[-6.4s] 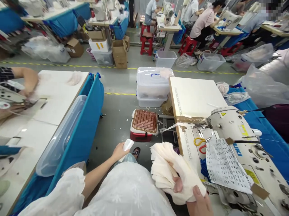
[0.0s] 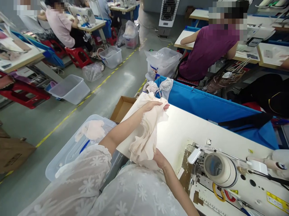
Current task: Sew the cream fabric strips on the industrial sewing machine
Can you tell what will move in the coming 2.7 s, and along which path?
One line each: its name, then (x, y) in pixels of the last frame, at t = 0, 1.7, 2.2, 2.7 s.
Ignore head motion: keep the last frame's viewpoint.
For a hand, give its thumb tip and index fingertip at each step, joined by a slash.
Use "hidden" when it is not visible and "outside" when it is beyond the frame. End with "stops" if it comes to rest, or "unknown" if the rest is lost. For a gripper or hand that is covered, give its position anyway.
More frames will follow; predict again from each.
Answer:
bundle of cream fabric strips: (148, 132) (142, 124) (138, 124) (139, 124)
left hand: (162, 104)/(168, 105) (142, 106)/(141, 107) (131, 141)/(130, 144) (127, 140)/(123, 144)
right hand: (144, 149)/(142, 149) (136, 140)/(134, 140) (130, 142)/(128, 142) (126, 157)/(126, 158)

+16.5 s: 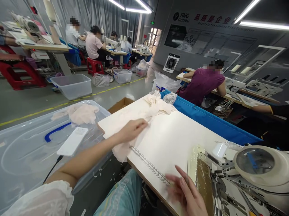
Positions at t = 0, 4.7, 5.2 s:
left hand: (146, 124)/(147, 128) (216, 203)/(214, 191) (215, 203)/(214, 191)

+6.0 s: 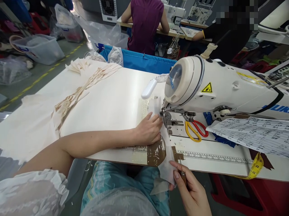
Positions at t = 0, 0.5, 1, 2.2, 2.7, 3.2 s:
single cream fabric strip: (166, 146) (160, 142) (161, 139) (165, 147) (153, 124) (161, 134)
metal sewing awl: (182, 172) (174, 175) (177, 176) hidden (141, 165) (172, 147)
left hand: (161, 133)/(161, 124) (158, 126)/(159, 122) (158, 125)/(160, 120) (158, 122)/(160, 120) (160, 116)/(159, 117) (161, 118)/(159, 118)
right hand: (175, 170)/(170, 162) (167, 170)/(162, 163) (169, 173)/(164, 166) unknown

